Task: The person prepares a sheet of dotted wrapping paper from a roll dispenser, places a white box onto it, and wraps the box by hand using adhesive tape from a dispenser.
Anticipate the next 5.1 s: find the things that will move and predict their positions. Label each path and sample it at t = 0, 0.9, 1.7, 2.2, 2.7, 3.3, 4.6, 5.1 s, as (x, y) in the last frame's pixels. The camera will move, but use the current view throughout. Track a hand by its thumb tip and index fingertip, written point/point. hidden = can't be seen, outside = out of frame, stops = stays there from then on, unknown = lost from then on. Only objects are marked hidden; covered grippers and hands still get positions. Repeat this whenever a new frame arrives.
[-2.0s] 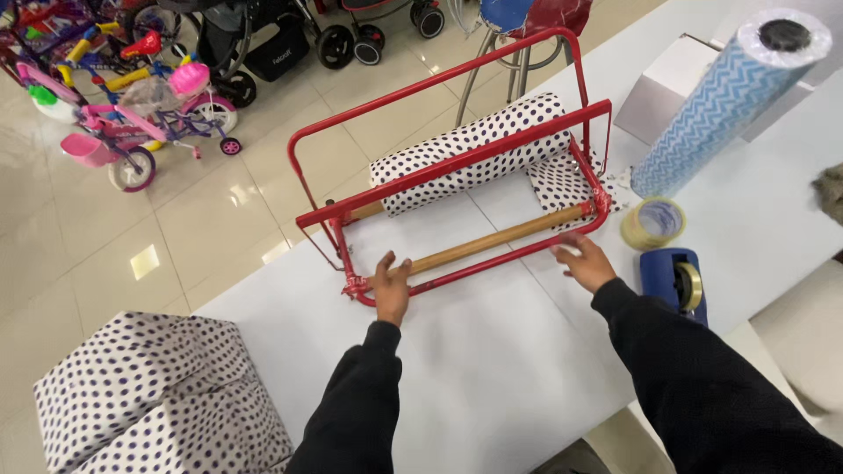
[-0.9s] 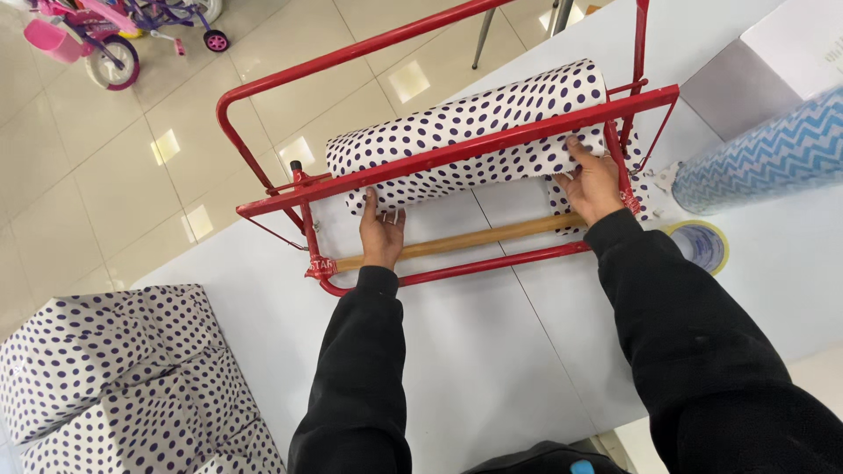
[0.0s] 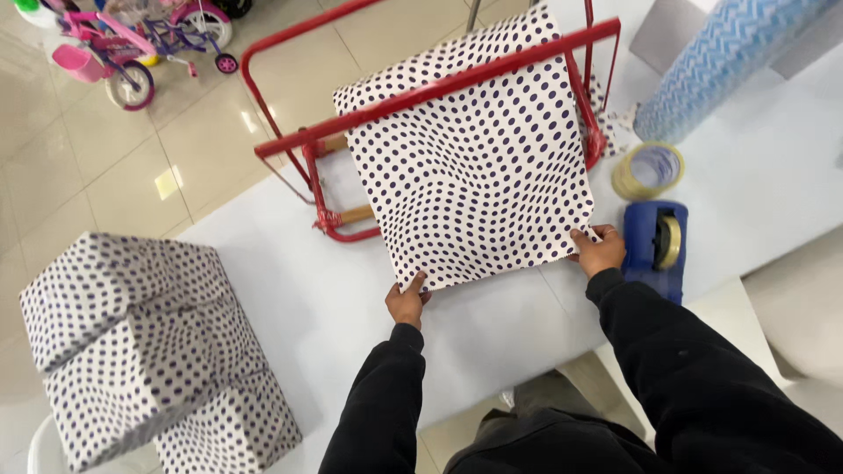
dotted wrapping paper sheet: (474, 191) (491, 253) (472, 194) (476, 175) (478, 183) (484, 219) (475, 161) (466, 163)
dotted wrapping paper roll: (445, 72) (452, 103) (448, 63) stops
left hand: (422, 271)/(416, 279) (458, 377)/(421, 359) (401, 301)/(406, 289) (376, 160)/(371, 162) (381, 183)/(374, 186) (379, 239)/(375, 241) (383, 220)/(386, 226) (381, 215)/(373, 217)
right hand: (573, 232)/(585, 233) (611, 335)/(616, 309) (592, 235)/(595, 226) (555, 106)/(558, 106) (554, 121)/(560, 108) (580, 185)/(569, 180) (554, 138)/(586, 94) (541, 126)/(546, 121)

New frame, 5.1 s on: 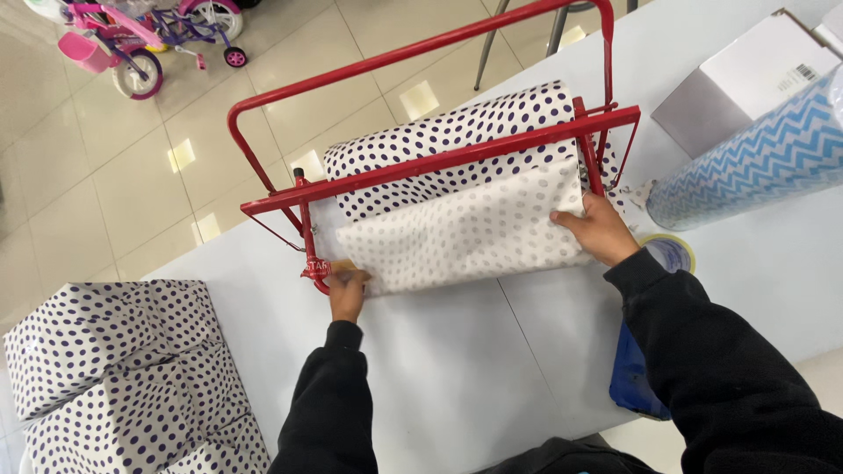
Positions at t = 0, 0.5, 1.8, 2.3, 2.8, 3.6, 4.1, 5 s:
dotted wrapping paper sheet: (464, 234) (464, 240) (470, 249) (469, 246) (469, 250) (464, 247) (458, 248) (457, 259)
left hand: (372, 274)/(364, 270) (367, 182)/(332, 143) (396, 174)/(373, 138) stops
right hand: (546, 215)/(553, 206) (560, 215)/(567, 214) (563, 233)/(569, 229) (569, 218)/(576, 207) (585, 247)/(575, 241) (569, 253)/(562, 244) (555, 316)/(540, 264) (606, 306)/(557, 279)

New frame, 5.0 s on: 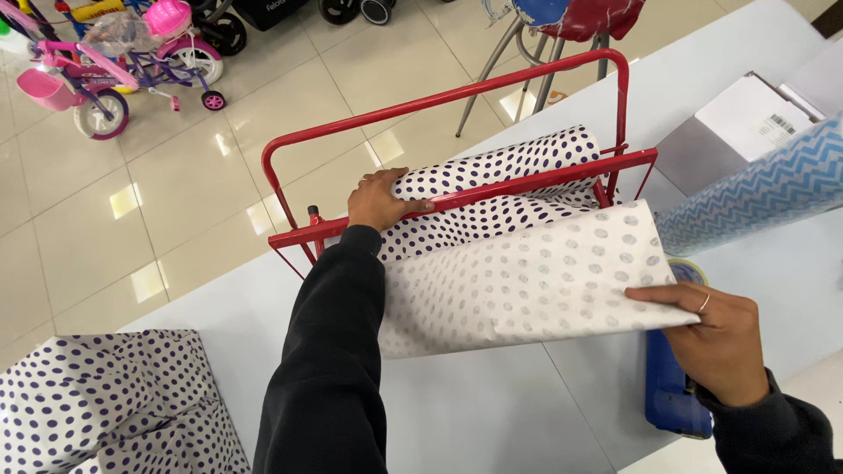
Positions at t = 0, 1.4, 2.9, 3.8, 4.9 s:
dotted wrapping paper sheet: (520, 283) (518, 296) (475, 313) (467, 310) (462, 308)
left hand: (432, 206)/(405, 172) (413, 213)/(393, 177) (374, 217)/(374, 226) (396, 222)/(391, 230) (400, 218)/(393, 230)
right hand: (681, 319)/(634, 295) (671, 335)/(651, 309) (407, 203)/(409, 191) (401, 204)/(401, 191) (400, 203)/(402, 194)

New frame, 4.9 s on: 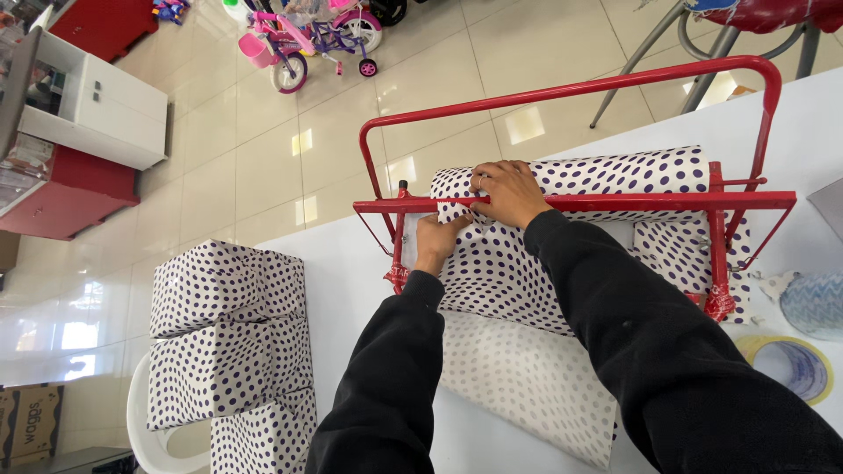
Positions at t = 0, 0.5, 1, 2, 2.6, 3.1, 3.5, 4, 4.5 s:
dotted wrapping paper sheet: (507, 323) (504, 325) (521, 328) outside outside (468, 434) (473, 420) (473, 428) (474, 421)
left hand: (469, 217)/(458, 228) (471, 220)/(465, 226) (479, 217)/(469, 221) (365, 468)/(354, 451) (301, 458)/(297, 460) (322, 440)/(335, 408) (387, 469)/(370, 429) outside/(365, 430) (381, 472)/(364, 427)
right hand: (470, 204)/(477, 194) (477, 202)/(477, 192) (497, 247)/(478, 206) outside outside outside/(606, 460) outside/(610, 445) outside/(621, 443) outside/(653, 464)

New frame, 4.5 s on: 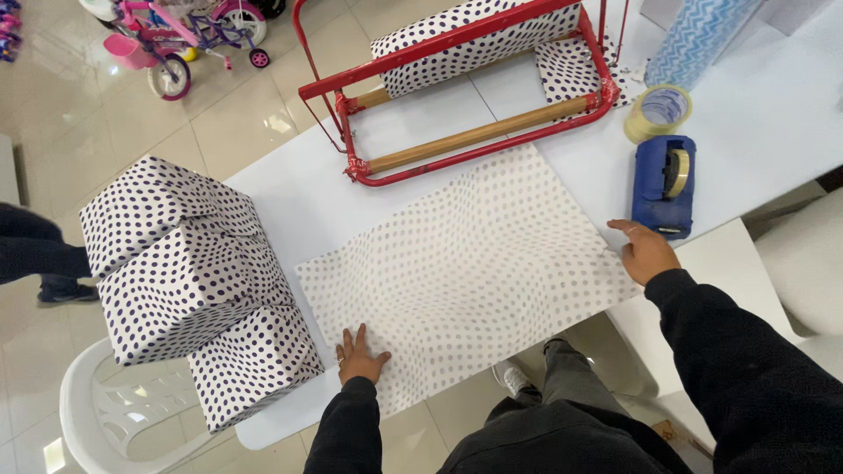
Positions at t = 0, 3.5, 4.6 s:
dotted wrapping paper sheet: (461, 276) (505, 240) (408, 302)
white cardboard box: (793, 13) outside (494, 305)
left hand: (390, 352)/(361, 323) (537, 277)/(521, 256) (479, 358)/(487, 335)
right hand: (630, 248)/(607, 226) outside (424, 268)/(422, 253)

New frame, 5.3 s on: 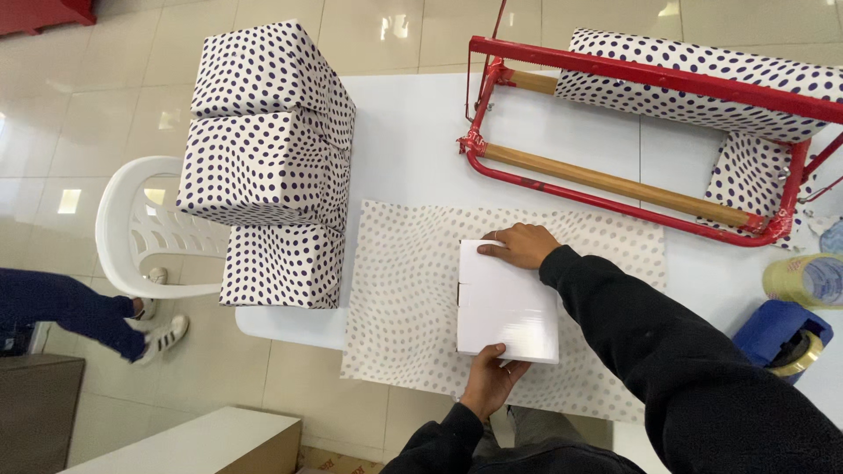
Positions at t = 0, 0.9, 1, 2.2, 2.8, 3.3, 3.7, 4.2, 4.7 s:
dotted wrapping paper sheet: (448, 300) (448, 300) (497, 368) (582, 328) (554, 319) (550, 313) (560, 309) (579, 335) (581, 339)
white cardboard box: (508, 300) (507, 297) (508, 300) (502, 292) (520, 303) (521, 304) (526, 299) (534, 303) (534, 303)
left hand: (503, 346)/(505, 332) (407, 321)/(401, 319) (387, 314)/(360, 304) (468, 319)/(456, 319) (503, 343)/(496, 327) (523, 403)/(519, 375) (487, 341)/(493, 312) (498, 351)/(502, 306) (500, 353)/(506, 303)
right hand: (479, 249)/(484, 242) (532, 319)/(560, 287) (535, 320)/(562, 291) (529, 312)/(553, 285) (504, 265)/(518, 244) (505, 263)/(507, 256) (512, 281)/(520, 268) (503, 415)/(522, 406) (605, 407)/(613, 402)

